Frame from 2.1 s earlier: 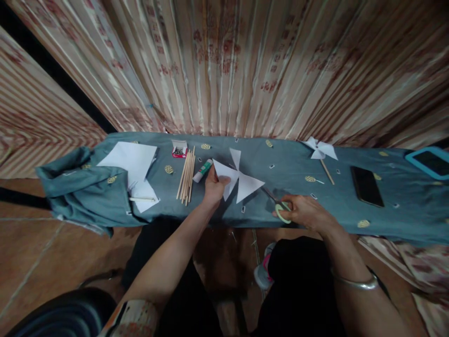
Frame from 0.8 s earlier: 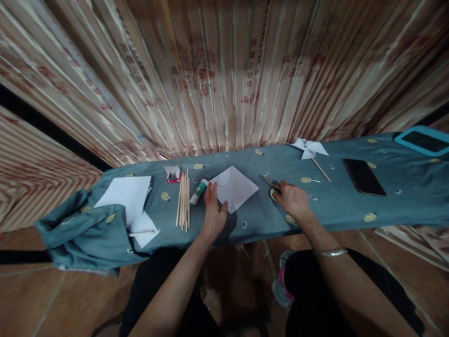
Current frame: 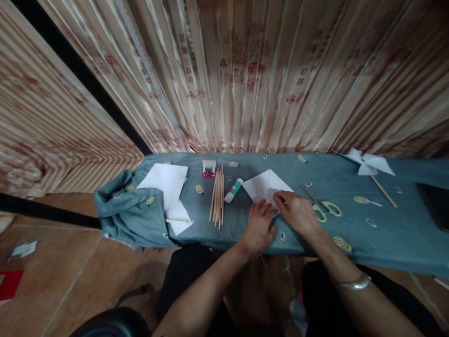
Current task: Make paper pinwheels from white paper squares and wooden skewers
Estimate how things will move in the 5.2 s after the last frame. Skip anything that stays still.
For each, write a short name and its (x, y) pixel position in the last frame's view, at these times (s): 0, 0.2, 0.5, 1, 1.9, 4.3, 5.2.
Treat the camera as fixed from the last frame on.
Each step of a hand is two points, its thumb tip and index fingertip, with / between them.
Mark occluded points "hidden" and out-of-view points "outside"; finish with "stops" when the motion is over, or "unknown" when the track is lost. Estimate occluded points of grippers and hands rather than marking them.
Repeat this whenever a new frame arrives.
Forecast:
green and white glue stick: (235, 188) (235, 188) (246, 183) (269, 172) (271, 185) hidden (280, 179)
white glue stick cap: (229, 198) (229, 198) (227, 198) (282, 166) hidden (244, 203) (244, 203)
left hand: (275, 227)/(280, 211) (280, 229)/(285, 213) (277, 229)/(284, 214) (263, 207)/(267, 196) (273, 190)/(266, 181) (275, 211)/(274, 202) (275, 211)/(274, 202)
right hand: (277, 198)/(273, 198) (262, 193)/(257, 193) (233, 189)/(229, 190) (268, 171)/(268, 175) (269, 186)/(266, 184) unknown

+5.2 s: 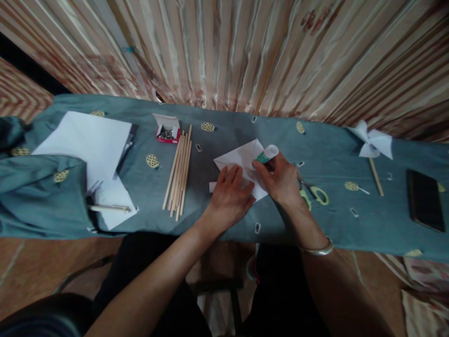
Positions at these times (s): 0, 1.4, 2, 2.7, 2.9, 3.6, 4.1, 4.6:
green and white glue stick: (265, 156) (259, 162) (263, 167) (266, 165) (267, 164) (262, 161) (259, 165) (304, 159)
right hand: (254, 162)/(260, 161) (249, 169)/(254, 164) (252, 172)/(256, 165) (256, 171)/(261, 164) (256, 169)/(261, 161) (251, 165)/(256, 159) (248, 169)/(253, 163) (291, 156)/(287, 160)

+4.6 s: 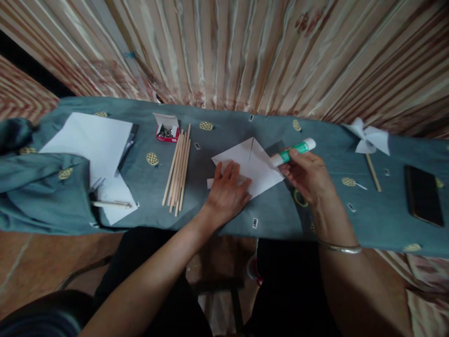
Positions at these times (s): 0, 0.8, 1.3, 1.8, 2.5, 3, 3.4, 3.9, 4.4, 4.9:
white paper square with diagonal cuts: (248, 168) (248, 168) (248, 168) (248, 168) (248, 168) (248, 168) (251, 171) (256, 169) (262, 182) (260, 192)
green and white glue stick: (295, 152) (292, 170) (264, 186) (258, 187) (247, 200) (197, 165) (220, 172) stops
white glue stick cap: (210, 183) (214, 184) (218, 180) (222, 182) (220, 191) (181, 170) (186, 175) (192, 180) stops
left hand: (249, 195)/(249, 182) (214, 190)/(219, 177) (224, 189)/(223, 174) (226, 191)/(226, 175) (229, 197)/(230, 183) (191, 170)/(188, 160) (219, 190)/(227, 173) (241, 189)/(241, 187) (250, 202)/(251, 201) (242, 219)/(249, 214)
right hand: (286, 152)/(283, 156) (292, 157)/(282, 163) (264, 177)/(260, 172) (259, 178)/(255, 174) (245, 190)/(242, 184) (264, 184)/(259, 181) (266, 195)/(260, 185) (269, 194)/(267, 180) (268, 208)/(267, 189) (262, 231)/(261, 209)

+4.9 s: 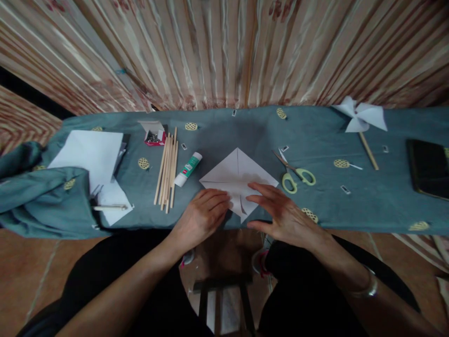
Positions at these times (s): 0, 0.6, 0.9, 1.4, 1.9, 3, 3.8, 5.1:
white paper square with diagonal cuts: (239, 183) (238, 190) (239, 192) (239, 192) (240, 192) (239, 193) (239, 194) (238, 186)
left hand: (227, 211)/(233, 206) (234, 221)/(241, 215) (236, 222)/(242, 218) (236, 213)/(240, 208) (234, 215)/(241, 209) (234, 212)/(241, 208) (234, 212)/(240, 209) (221, 199)/(231, 193)
right hand: (250, 222)/(246, 201) (249, 229)/(245, 207) (248, 222)/(247, 217) (246, 207)/(247, 208) (247, 202)/(247, 204) (248, 204)/(245, 202) (252, 204)/(238, 198) (270, 189)/(260, 175)

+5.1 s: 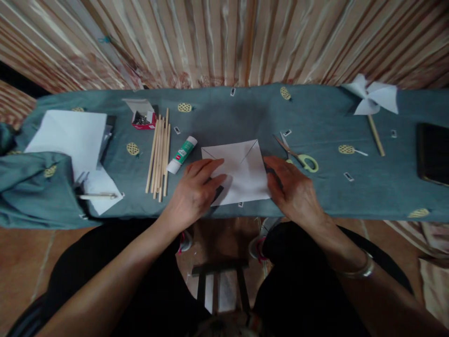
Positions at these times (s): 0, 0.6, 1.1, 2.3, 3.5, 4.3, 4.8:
white paper square with diagonal cuts: (236, 171) (238, 171) (247, 180) (246, 179) (246, 179) (248, 178) (244, 172)
left hand: (217, 187)/(228, 180) (238, 203)/(238, 202) (238, 214)/(240, 210) (241, 212)/(247, 204) (242, 213)/(247, 206) (240, 209)/(245, 204) (222, 184)/(228, 180)
right hand: (270, 176)/(260, 161) (281, 188)/(261, 174) (259, 200)/(256, 201) (254, 191)/(253, 193) (258, 193)/(243, 187) (266, 174)/(254, 158) (272, 173)/(269, 159)

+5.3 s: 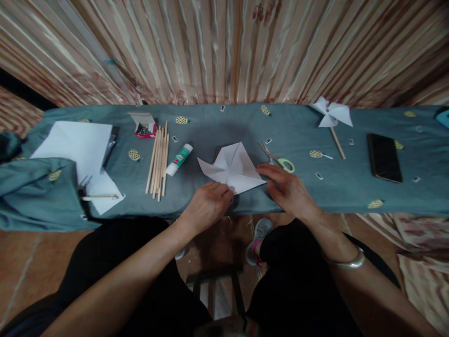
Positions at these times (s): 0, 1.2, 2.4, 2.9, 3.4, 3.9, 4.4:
white paper square with diagonal cuts: (231, 170) (240, 181) stops
left hand: (229, 198)/(229, 199) (235, 214)/(241, 206) (236, 213)/(241, 207) (236, 213)/(241, 207) (237, 213)/(240, 209) (236, 210)/(241, 207) (236, 211)/(244, 203)
right hand: (267, 185)/(252, 173) (244, 189)/(244, 192) (244, 189)/(245, 189) (244, 189)/(241, 187) (247, 193)/(234, 190) (249, 191)/(233, 188) (253, 190)/(237, 180)

